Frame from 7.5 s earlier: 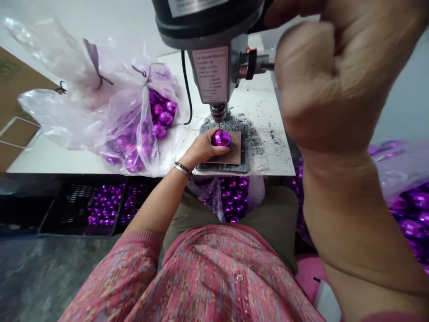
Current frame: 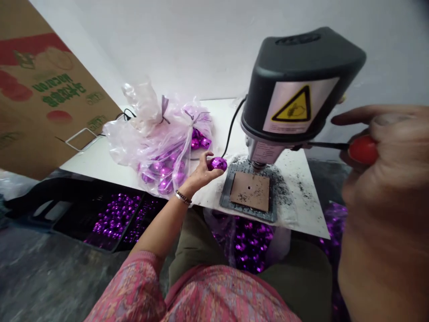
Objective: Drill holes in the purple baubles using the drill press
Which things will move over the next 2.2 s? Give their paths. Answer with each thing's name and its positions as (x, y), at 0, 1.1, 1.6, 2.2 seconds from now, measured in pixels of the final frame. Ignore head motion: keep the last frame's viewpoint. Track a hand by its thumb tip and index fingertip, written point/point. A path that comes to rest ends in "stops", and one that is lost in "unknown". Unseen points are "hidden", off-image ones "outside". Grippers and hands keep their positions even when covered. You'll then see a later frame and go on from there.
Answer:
shiny purple bauble: (219, 165) (249, 181) stops
drill press lever with red knob: (355, 148) (358, 138) (344, 155) (323, 179)
left hand: (222, 170)/(215, 155) (248, 189)/(252, 172) (255, 193)/(252, 173) (254, 191)/(254, 171)
right hand: (374, 122)/(329, 114) outside/(324, 124) (370, 125)/(321, 123) (340, 177)/(308, 154)

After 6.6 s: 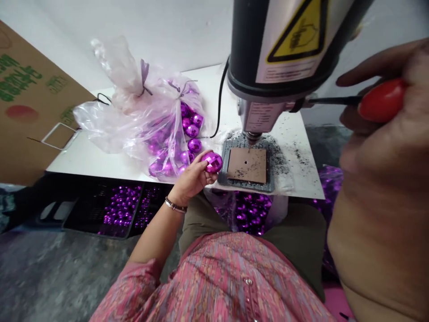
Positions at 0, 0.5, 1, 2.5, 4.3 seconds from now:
shiny purple bauble: (212, 162) (238, 155) (240, 156) (247, 157) hidden
shiny purple bauble: (194, 146) (194, 146) (194, 146) (194, 146) (218, 149)
drill press lever with red knob: hidden (390, 99) (393, 100) (321, 138) hidden
left hand: (211, 161)/(210, 150) (246, 159)/(232, 150) (248, 165)/(242, 148) (253, 166)/(250, 149) (221, 155)/(218, 143)

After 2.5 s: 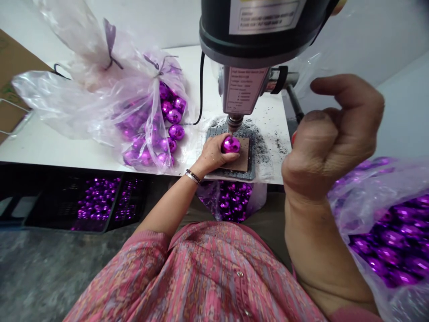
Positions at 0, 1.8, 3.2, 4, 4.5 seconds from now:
shiny purple bauble: (176, 132) (200, 137) (229, 144) stops
drill press lever with red knob: (298, 121) hidden (335, 62) (303, 110) (291, 120)
left hand: (236, 156)/(234, 138) (202, 143)/(201, 130) (232, 155)/(232, 139) stops

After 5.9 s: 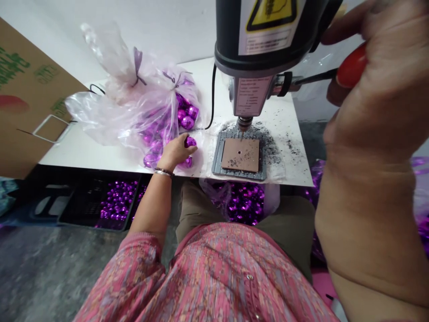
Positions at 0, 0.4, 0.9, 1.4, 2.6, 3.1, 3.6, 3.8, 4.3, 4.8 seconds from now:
shiny purple bauble: (190, 143) (212, 142) (236, 146) (241, 145) (243, 147) (242, 147) hidden hidden hidden hidden
drill press lever with red knob: (343, 71) (340, 75) (333, 75) (347, 74) (306, 111) (305, 123) (330, 88) (341, 71) (334, 85) (334, 87)
left hand: (196, 148)/(191, 138) (209, 132)/(213, 131) (234, 153)/(233, 138) (237, 151)/(237, 138) (242, 157)/(241, 138) (245, 157)/(242, 139) (242, 188)/(243, 161) (197, 159)/(197, 153) (180, 153)/(177, 147) (194, 146)/(195, 137)
right hand: outside/(314, 27) outside/(322, 63) outside/(324, 63) unknown

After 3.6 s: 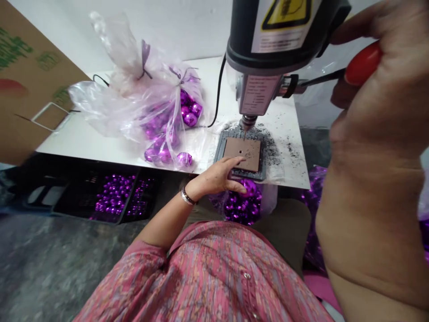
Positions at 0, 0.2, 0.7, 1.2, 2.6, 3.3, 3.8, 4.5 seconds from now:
shiny purple bauble: (184, 160) (184, 160) (184, 160) hidden (239, 140) (246, 142) (245, 144) (243, 145)
drill press lever with red knob: (333, 91) (345, 75) (338, 88) (338, 90) (337, 89) (343, 88) (317, 115) (304, 124)
left hand: (241, 187)/(243, 160) (198, 155)/(198, 150) (181, 148)/(178, 143) (195, 143)/(196, 134) (235, 150)/(233, 135) (242, 155)/(243, 138) (245, 157)/(245, 141) (246, 156)/(245, 139)

